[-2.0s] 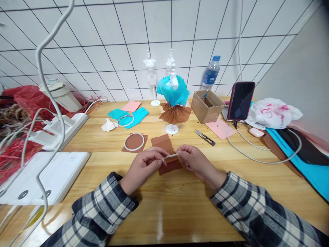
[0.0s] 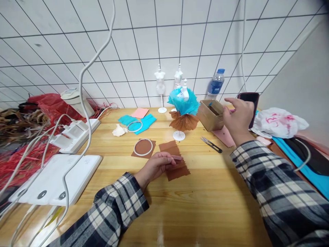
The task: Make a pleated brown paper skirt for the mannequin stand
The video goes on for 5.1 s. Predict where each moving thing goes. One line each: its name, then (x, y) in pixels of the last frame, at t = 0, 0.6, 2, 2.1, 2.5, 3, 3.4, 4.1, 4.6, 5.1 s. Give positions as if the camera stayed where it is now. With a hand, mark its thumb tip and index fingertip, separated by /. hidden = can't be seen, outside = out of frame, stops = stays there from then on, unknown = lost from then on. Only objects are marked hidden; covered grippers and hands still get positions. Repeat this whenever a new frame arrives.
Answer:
brown crepe paper piece: (174, 161) (174, 160) (176, 160) (176, 159) (172, 157) (178, 159) (179, 162) (170, 152) stops
left hand: (173, 161)/(174, 164) (172, 164)/(174, 167) (174, 168)/(174, 162) (175, 177)/(178, 170) (162, 162)/(170, 163) (173, 172)/(177, 169) (171, 177)/(179, 179) (175, 170)/(176, 171) (176, 168)/(177, 168) (175, 167)/(176, 168)
right hand: (224, 109)/(223, 106) (178, 163)/(175, 158) (191, 150)/(185, 143) (190, 159)/(189, 136) (188, 171)/(185, 140) (190, 164)/(187, 140) (193, 162)/(184, 141) (185, 168)/(178, 149) (183, 168)/(177, 152) (182, 168)/(178, 153)

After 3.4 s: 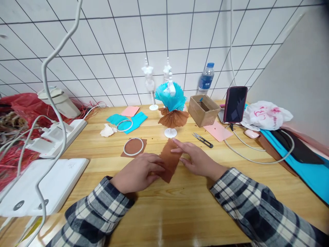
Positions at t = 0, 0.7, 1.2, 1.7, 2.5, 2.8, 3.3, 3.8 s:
brown crepe paper piece: (170, 160) (161, 150) (160, 149) (161, 150) (163, 150) (162, 151) stops
left hand: (161, 176)/(169, 178) (166, 169)/(168, 170) (167, 166)/(168, 167) stops
right hand: (183, 159)/(174, 139) (177, 166)/(168, 147) (175, 166)/(167, 150) (173, 166)/(168, 151) (175, 165)/(169, 152) (174, 165)/(169, 151) (173, 165)/(168, 152) (174, 164)/(168, 154)

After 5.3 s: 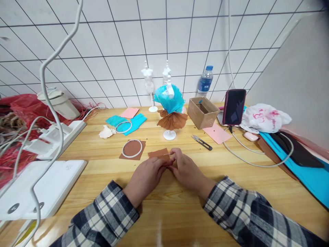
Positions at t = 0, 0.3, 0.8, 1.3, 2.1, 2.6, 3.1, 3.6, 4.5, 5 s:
brown crepe paper piece: (161, 156) (163, 156) (164, 158) (166, 159) (167, 163) (168, 165) (168, 166) (163, 166) (159, 159) (162, 158)
left hand: (165, 167)/(168, 167) (166, 167)/(169, 168) (166, 168)/(170, 166) (166, 167)/(170, 167) (164, 167)/(170, 165) (166, 167)/(170, 168) (166, 168)/(168, 170) (166, 172)/(167, 158) (162, 160)/(161, 163) (163, 160)/(163, 163)
right hand: (172, 167)/(170, 155) (172, 167)/(170, 158) (173, 167)/(171, 158) (172, 166)/(171, 159) (172, 166)/(172, 161) (172, 167)/(172, 161) (173, 167)/(173, 161) (173, 164)/(173, 161) (167, 164)/(166, 167) (165, 160)/(166, 164)

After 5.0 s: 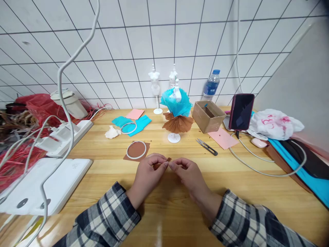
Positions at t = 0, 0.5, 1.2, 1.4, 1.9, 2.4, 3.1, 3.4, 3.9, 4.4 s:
brown crepe paper piece: (167, 161) (168, 163) (169, 165) (170, 164) (171, 170) (170, 167) (168, 164) (173, 176) (166, 175) (162, 172)
left hand: (167, 163)/(167, 166) (167, 164)/(168, 168) (169, 166)/(170, 168) (169, 165)/(171, 167) (164, 171)/(171, 172) (168, 179)/(169, 182) (168, 166)/(168, 168) (168, 181)/(172, 183) (166, 175)/(166, 179) (168, 169)/(166, 174)
right hand: (170, 163)/(171, 168) (170, 164)/(170, 171) (170, 164)/(171, 172) (170, 164)/(171, 172) (171, 168)/(171, 170) (176, 173)/(176, 177) (173, 165)/(170, 167) (174, 178)/(172, 180) (174, 177)/(171, 176) (173, 168)/(169, 157)

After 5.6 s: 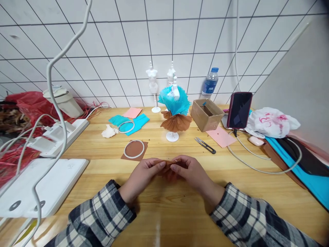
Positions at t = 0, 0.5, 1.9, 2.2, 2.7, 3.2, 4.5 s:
brown crepe paper piece: (168, 169) (166, 172) (170, 160) (168, 163) (169, 180) (172, 170) (173, 177)
left hand: (167, 163)/(169, 168) (161, 157)/(160, 161) (159, 153)/(159, 153) (158, 153)/(159, 152) (168, 164)/(172, 157) (170, 165)/(167, 164) (173, 170)/(172, 165)
right hand: (170, 168)/(172, 165) (170, 173)/(166, 168) (164, 174)/(164, 159) (162, 176)/(162, 167) (168, 169)/(168, 161) (175, 159)/(174, 155) (172, 164)/(177, 159)

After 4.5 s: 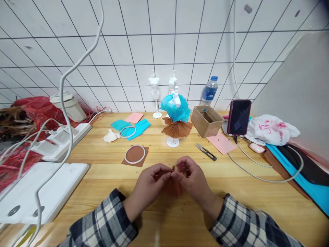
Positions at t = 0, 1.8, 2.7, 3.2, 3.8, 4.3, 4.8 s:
brown crepe paper piece: (173, 184) (160, 188) (172, 183) (184, 174) (188, 170) (206, 180) (169, 149)
mannequin stand with blue and brown paper dress: (176, 121) (176, 121) (176, 121) (176, 121) (166, 124) (156, 133) (163, 139)
left hand: (174, 177)/(173, 172) (143, 166)/(162, 166) (169, 171)/(166, 178) (180, 163)/(177, 168) (173, 140)/(171, 143) (166, 159)/(168, 159) (171, 164)/(170, 173)
right hand: (172, 171)/(178, 166) (169, 184)/(174, 181) (172, 171)/(173, 170) (183, 159)/(182, 159) (194, 161)/(190, 158) (202, 153)/(195, 150) (171, 135)/(172, 134)

